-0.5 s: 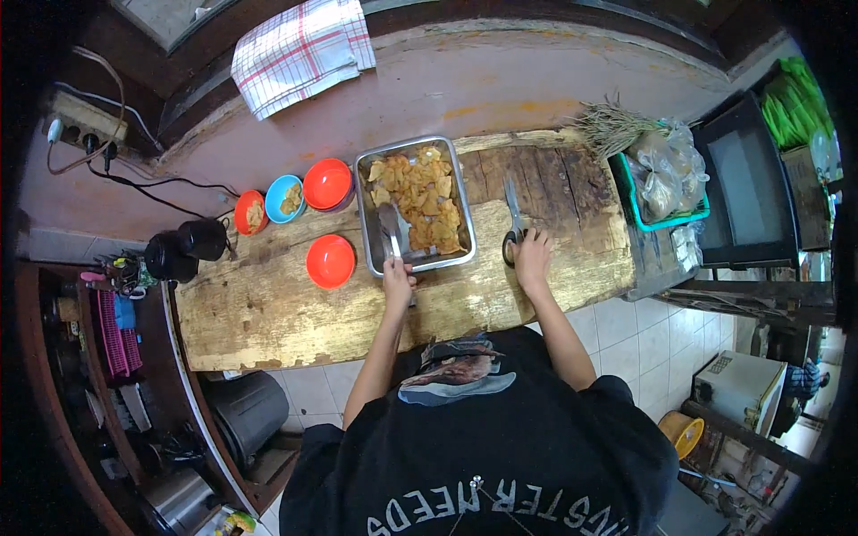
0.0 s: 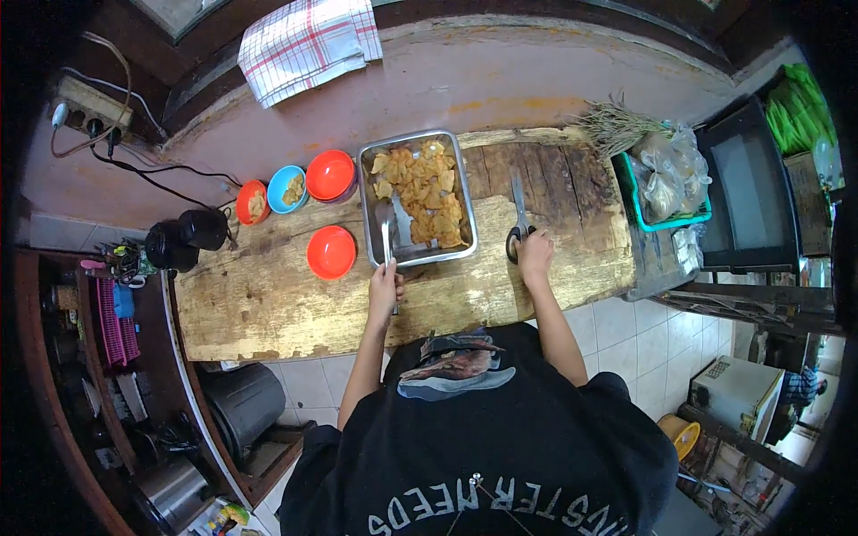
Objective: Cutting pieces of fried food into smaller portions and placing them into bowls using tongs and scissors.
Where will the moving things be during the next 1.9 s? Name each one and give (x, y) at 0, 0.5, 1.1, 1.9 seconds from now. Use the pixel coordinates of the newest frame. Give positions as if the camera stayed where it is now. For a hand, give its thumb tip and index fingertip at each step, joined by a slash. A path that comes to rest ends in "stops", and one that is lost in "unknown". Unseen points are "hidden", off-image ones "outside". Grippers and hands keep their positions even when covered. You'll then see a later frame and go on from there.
metal tongs: (389, 252) (406, 269) (410, 267) (355, 280)
black-handled scissors: (520, 221) (525, 230) (513, 247) (395, 276)
left hand: (392, 259)/(398, 272) (397, 273)/(406, 292) (404, 269)/(406, 287) (354, 313)/(363, 310)
right hand: (517, 243)/(539, 234) (515, 235)/(524, 255) (502, 248)/(513, 259) (388, 290)/(406, 289)

